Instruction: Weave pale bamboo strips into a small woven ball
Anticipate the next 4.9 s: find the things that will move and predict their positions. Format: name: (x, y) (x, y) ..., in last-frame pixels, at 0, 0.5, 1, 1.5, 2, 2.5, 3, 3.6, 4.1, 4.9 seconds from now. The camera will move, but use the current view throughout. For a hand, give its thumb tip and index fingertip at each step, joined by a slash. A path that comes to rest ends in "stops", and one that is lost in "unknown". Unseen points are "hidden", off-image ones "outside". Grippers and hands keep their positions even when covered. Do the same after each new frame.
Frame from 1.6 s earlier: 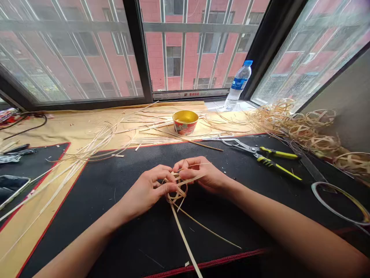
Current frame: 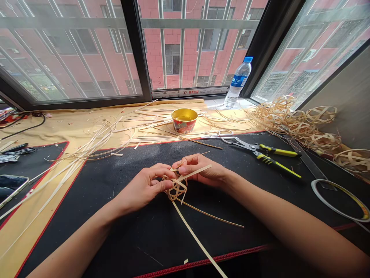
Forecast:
small woven bamboo ball with loose strip ends: (176, 187) (175, 185) (172, 180) (171, 181) (170, 182) (172, 182) (174, 183) stops
left hand: (176, 183)/(178, 183) (175, 178)/(177, 176) (169, 177)/(168, 178) (166, 175)/(169, 177) (167, 176)/(167, 178) (166, 181)/(170, 177) (169, 183)/(172, 179) (172, 183)/(172, 179) (174, 180)/(173, 179) (176, 182)/(174, 178)
right hand: (179, 173)/(184, 171) (179, 163)/(177, 169) (177, 170)/(176, 168) (176, 178)/(174, 171) (176, 171)/(170, 171) (177, 177)/(174, 172) (177, 179)/(177, 176) (177, 179)/(178, 175) (178, 178)/(179, 176) (179, 178)/(181, 176)

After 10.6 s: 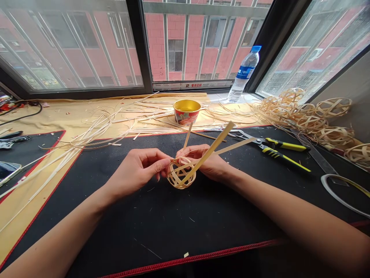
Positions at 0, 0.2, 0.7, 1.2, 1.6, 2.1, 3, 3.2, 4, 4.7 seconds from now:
left hand: (175, 162)/(175, 168) (173, 160)/(174, 165) (170, 157)/(171, 163) (171, 160)/(171, 166) (172, 160)/(173, 160) (175, 159)/(169, 165) (173, 165)/(167, 164) (174, 167)/(167, 165) (176, 172)/(173, 169) (177, 170)/(173, 168)
right hand: (179, 163)/(181, 163) (178, 163)/(178, 162) (179, 157)/(177, 157) (181, 151)/(180, 158) (182, 152)/(181, 158) (181, 154)/(181, 158) (180, 155)/(179, 158) (178, 154)/(178, 157) (172, 168)/(178, 161) (174, 168)/(178, 161)

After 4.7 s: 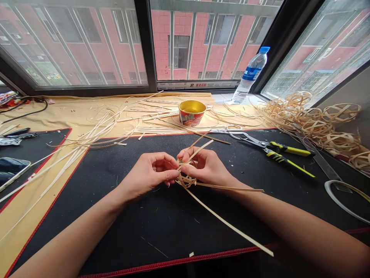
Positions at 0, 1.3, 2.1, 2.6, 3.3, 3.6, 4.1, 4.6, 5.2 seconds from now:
small woven bamboo ball with loose strip ends: (185, 174) (185, 174) (184, 173) (183, 173) (184, 172) (183, 171) (184, 171) (184, 170) (183, 164)
left hand: (184, 173)/(179, 170) (179, 171)/(181, 171) (181, 166)/(176, 171) (178, 166)/(174, 172) (177, 168)/(177, 169) (178, 170)/(176, 169) (180, 172)/(174, 169) (180, 173)/(174, 170) (180, 159)/(173, 165)
right hand: (181, 170)/(184, 164) (179, 165)/(182, 164) (183, 162)/(185, 165) (184, 163)/(188, 165) (184, 160)/(188, 161) (184, 156)/(187, 162) (184, 154)/(188, 164) (186, 156)/(192, 167) (193, 147)/(195, 151)

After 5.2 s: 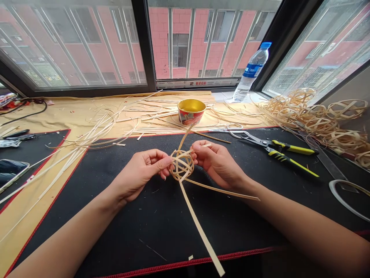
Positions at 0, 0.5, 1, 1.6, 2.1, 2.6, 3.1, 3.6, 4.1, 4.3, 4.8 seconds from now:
small woven bamboo ball with loose strip ends: (181, 165) (179, 165) (177, 168) (170, 155) (145, 133) (148, 143) (154, 152) (160, 153) (153, 148) stops
left hand: (178, 160)/(171, 165) (178, 159)/(170, 166) (178, 162)/(174, 161) (173, 157)/(176, 159) (152, 141)/(152, 138) (150, 139)/(148, 140) (156, 143)/(158, 146) (163, 149)/(167, 150) (156, 145)/(158, 145) stops
right hand: (192, 147)/(194, 151) (187, 153)/(187, 156) (182, 161)/(184, 163) (188, 155)/(191, 151) (199, 134)/(200, 133) (181, 120)/(192, 121) (157, 143)/(154, 148) (167, 148)/(166, 145) (169, 131)/(174, 130) (166, 140)/(167, 134) (161, 146)/(167, 140)

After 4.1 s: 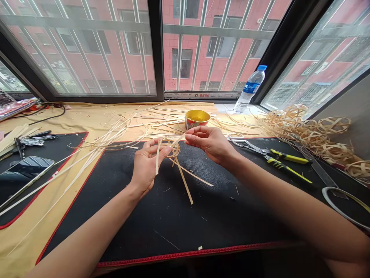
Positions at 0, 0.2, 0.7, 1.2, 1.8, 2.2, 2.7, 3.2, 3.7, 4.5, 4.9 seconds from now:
small woven bamboo ball with loose strip ends: (169, 150) (167, 149) (169, 149) (164, 140) (166, 141) (190, 139) (186, 157) (184, 160) stops
left hand: (172, 147)/(173, 147) (173, 148)/(173, 147) (172, 148)/(173, 147) (175, 157)/(173, 164) (172, 160)/(177, 156) (171, 154)/(177, 147) (190, 160)/(193, 162) (187, 157)/(187, 160) stops
right hand: (184, 136)/(187, 135) (183, 144)/(183, 138) (179, 148)/(182, 143) (179, 152)/(182, 151) (181, 152)/(184, 150) (198, 150)/(201, 147) (190, 166)/(192, 163) (194, 160)/(192, 161) (195, 161)/(196, 165) (193, 166)/(193, 166) (194, 166)/(196, 169)

